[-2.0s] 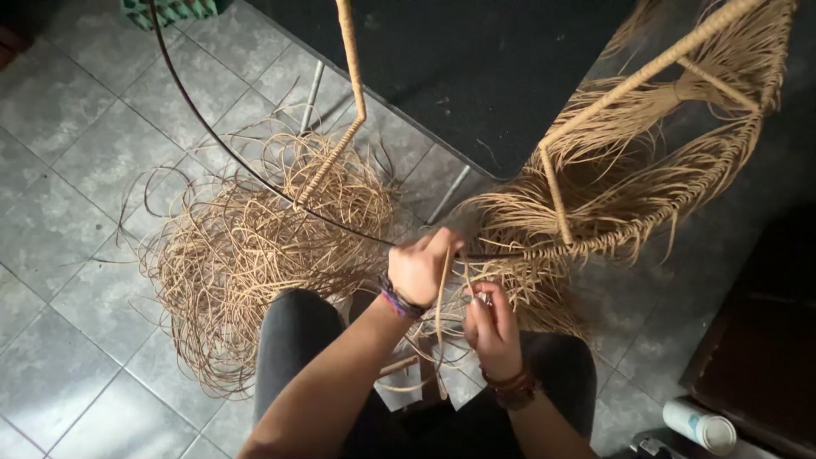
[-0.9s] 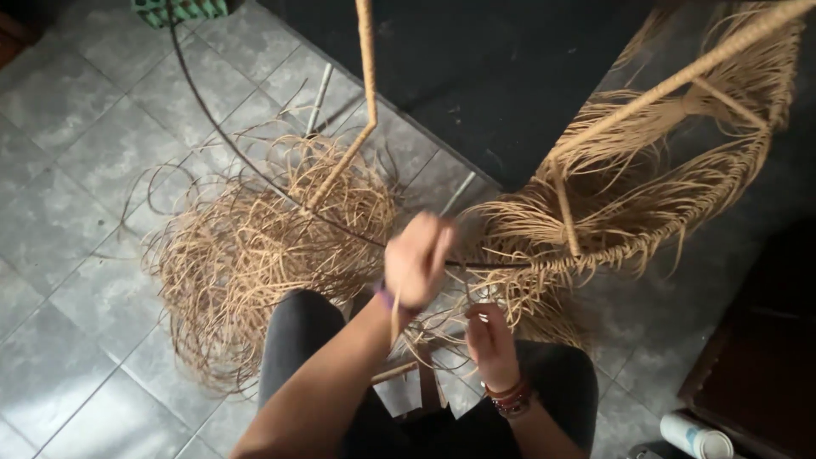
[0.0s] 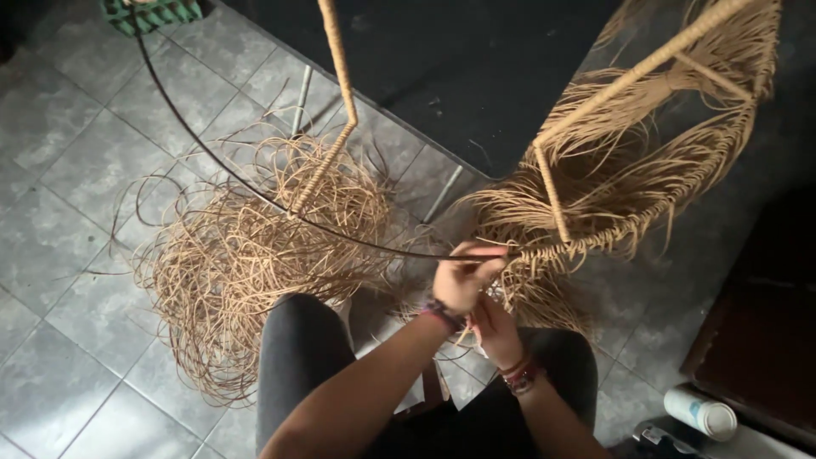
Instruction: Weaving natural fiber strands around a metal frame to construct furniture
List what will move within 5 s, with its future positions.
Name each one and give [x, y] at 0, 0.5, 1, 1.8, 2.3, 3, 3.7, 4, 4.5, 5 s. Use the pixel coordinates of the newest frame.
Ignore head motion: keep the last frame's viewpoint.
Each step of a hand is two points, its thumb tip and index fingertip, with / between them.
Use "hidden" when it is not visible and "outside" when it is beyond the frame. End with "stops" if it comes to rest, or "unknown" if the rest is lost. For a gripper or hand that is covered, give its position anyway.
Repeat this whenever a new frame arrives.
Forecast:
tan fiber strand: [485, 300] [524, 316] [547, 327] hidden hidden hidden hidden hidden hidden hidden
tan fiber strand: hidden hidden hidden [336, 257] [345, 254] [246, 283] [241, 252] [287, 334] [234, 282] [277, 260]
left hand: [507, 262]/[502, 250] [510, 282]/[508, 269] [554, 316]/[552, 312] [324, 266]/[326, 254] [338, 271]/[343, 266] [154, 258]/[206, 225] [234, 277]/[259, 285] [389, 346]/[387, 345] [136, 236]/[128, 240] [126, 276]/[166, 289]
right hand: [479, 303]/[468, 312] [564, 320]/[568, 307] [580, 310]/[602, 286] [355, 254]/[354, 236] [365, 228]/[362, 225] [324, 252]/[322, 281] [381, 311]/[376, 311] [299, 307]/[302, 295] [376, 319]/[375, 332] [343, 313]/[329, 315]

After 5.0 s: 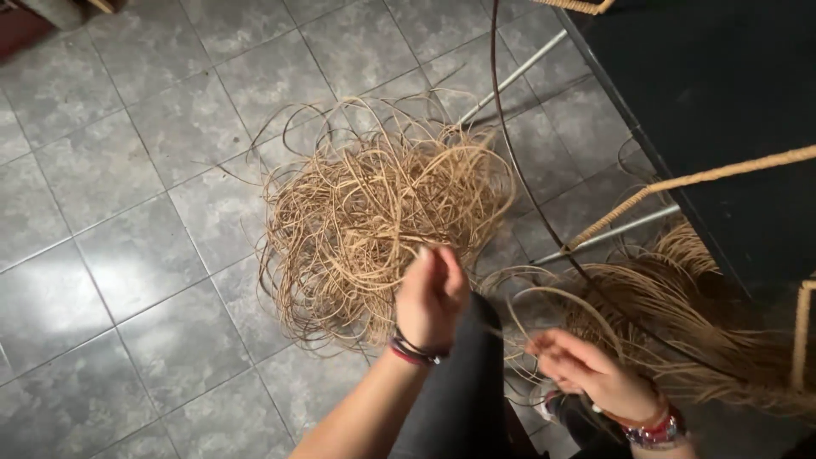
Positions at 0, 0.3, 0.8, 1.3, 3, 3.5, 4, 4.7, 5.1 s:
tan fiber strand: [535, 291] [489, 316] [491, 290] [505, 255] [508, 299] [555, 262] [653, 402] outside outside
left hand: [422, 252]/[452, 280] [504, 324]/[522, 353] [506, 363]/[529, 337] [439, 246]/[457, 238] [459, 276]/[464, 279] [536, 310]/[582, 325] [684, 435]/[712, 458] outside outside/[668, 457]
right hand: [550, 358]/[524, 349] [508, 335]/[505, 345] [520, 304]/[505, 324] [565, 354]/[546, 344] [524, 360]/[512, 352] [564, 384]/[552, 398] [636, 452]/outside outside outside

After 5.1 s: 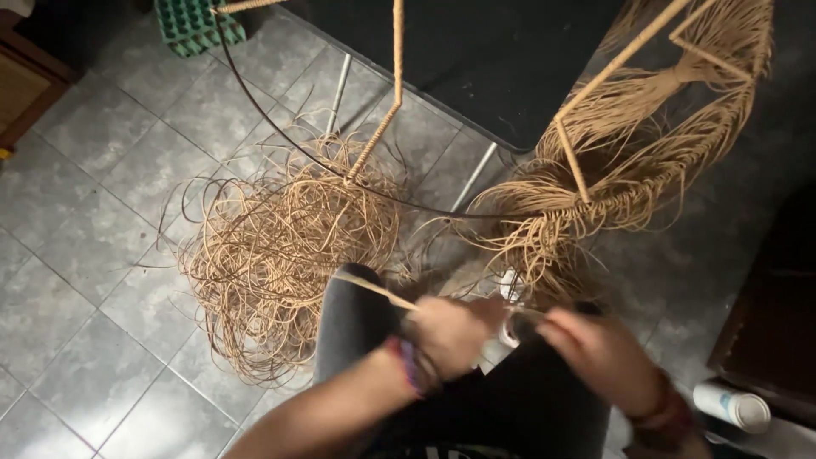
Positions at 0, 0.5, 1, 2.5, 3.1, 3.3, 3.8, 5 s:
tan fiber strand: [510, 309] [402, 337] [500, 314] [464, 262] [423, 224] [424, 229] [430, 221] [419, 208]
left hand: [481, 326]/[491, 299] [518, 360]/[519, 286] [483, 334]/[479, 296] [419, 258]/[417, 252] [483, 267]/[489, 232] [484, 274]/[474, 210] [493, 293]/[493, 294] [476, 305]/[476, 300]
right hand: [551, 329]/[556, 334] [510, 337]/[520, 341] [516, 320]/[526, 324] [529, 288]/[526, 285] [499, 204]/[502, 202] [491, 204]/[494, 200] [505, 266]/[488, 259] [492, 257]/[495, 255]

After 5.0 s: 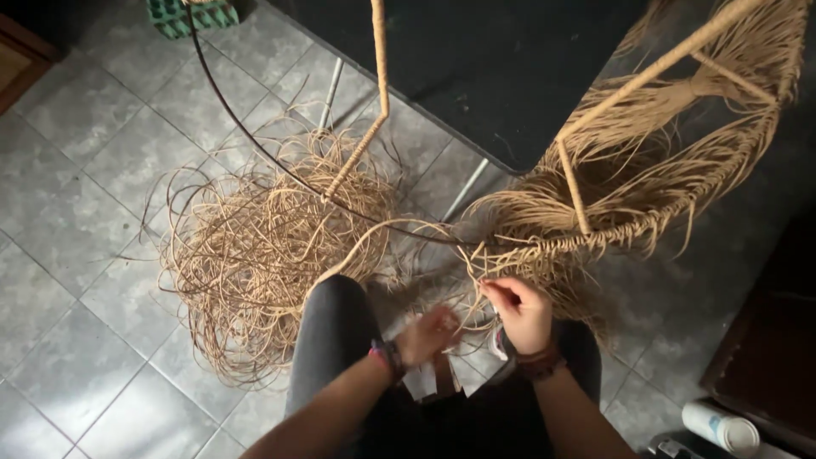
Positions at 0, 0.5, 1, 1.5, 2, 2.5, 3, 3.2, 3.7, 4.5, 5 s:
tan fiber strand: [408, 227] [396, 250] [469, 301] [473, 294] [466, 290] [447, 323] [448, 285] [444, 280] [459, 277] [510, 286] [575, 310]
left hand: [462, 333]/[463, 326] [496, 312]/[494, 322] [497, 337]/[497, 337] [485, 341]/[473, 338] [502, 323]/[487, 321] [483, 286]/[471, 275] [465, 210]/[459, 223] [451, 191]/[453, 216] [448, 303]/[443, 302] [536, 255]/[533, 237] [584, 277]/[580, 270]
right hand: [481, 288]/[485, 286] [489, 279]/[490, 284] [488, 279]/[489, 281] [489, 280]/[491, 283] [495, 277]/[498, 279] [487, 288]/[483, 287] [487, 288]/[478, 285] [480, 297]/[471, 299] [468, 306]/[453, 287] [502, 314]/[506, 314] [584, 304]/[591, 311]

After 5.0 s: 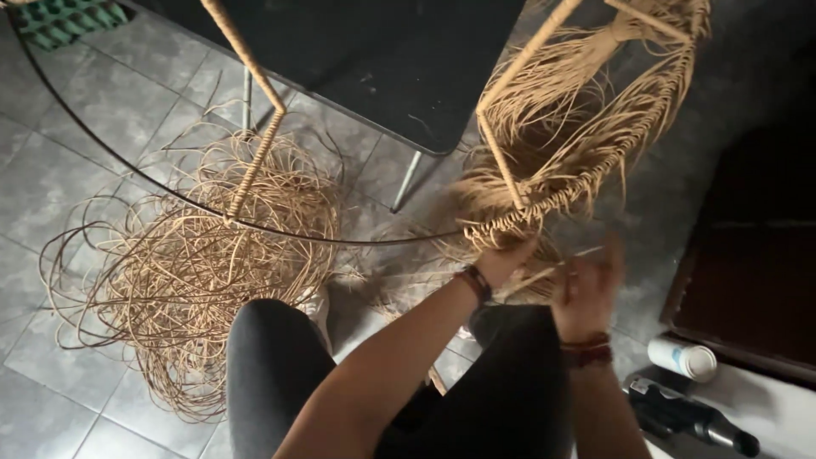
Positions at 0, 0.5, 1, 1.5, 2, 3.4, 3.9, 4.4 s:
tan fiber strand: hidden hidden hidden hidden hidden [239, 339] [257, 320] [273, 319]
bunch of knotted fiber strands: [516, 261] [522, 254] [534, 260] [624, 294] [442, 261] stops
left hand: [534, 245]/[530, 238] [521, 254]/[501, 245] [521, 286]/[512, 292] [514, 272]/[501, 268] [503, 306]/[481, 268] [176, 287]/[196, 267] [328, 343]/[327, 341] [146, 277]/[146, 264]
right hand: [536, 275]/[545, 279] [544, 285]/[545, 275] [593, 254]/[555, 254] [631, 292]/[631, 291] [556, 291]/[550, 285] [264, 308]/[253, 308] [239, 333]/[241, 317] [365, 336]/[351, 342]

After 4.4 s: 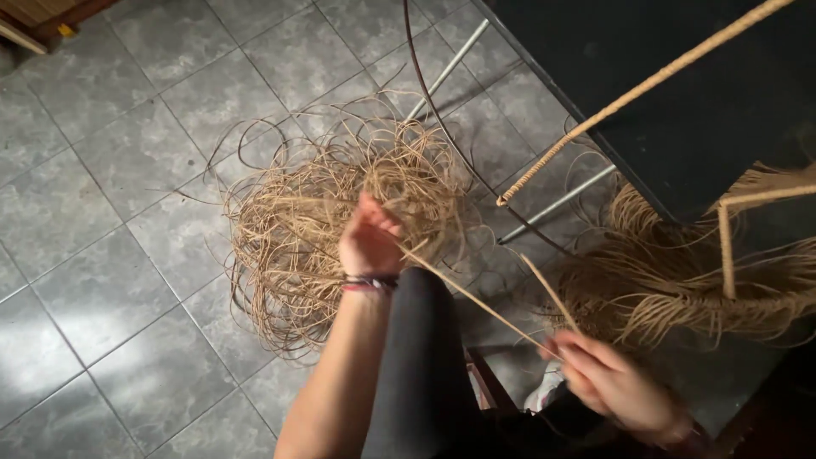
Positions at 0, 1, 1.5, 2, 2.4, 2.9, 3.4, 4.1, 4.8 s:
tan fiber strand: [472, 298] [467, 301] [465, 290] [469, 276] [469, 294] [495, 299] [532, 316] [620, 360] [574, 356]
left hand: [366, 217]/[370, 207] [390, 228]/[404, 225] [428, 256]/[432, 252] [447, 261]/[474, 266] [382, 234]/[380, 234] [411, 228]/[422, 237] [486, 252]/[509, 267] [625, 329]/[632, 359] [679, 450]/[708, 420]
right hand: [564, 348]/[539, 348] [525, 326]/[523, 346] [497, 308]/[492, 328] [508, 311]/[493, 291] [531, 325]/[523, 343] [557, 338]/[553, 361] [564, 339]/[554, 361] [620, 392]/[600, 386] [654, 421]/[640, 415]

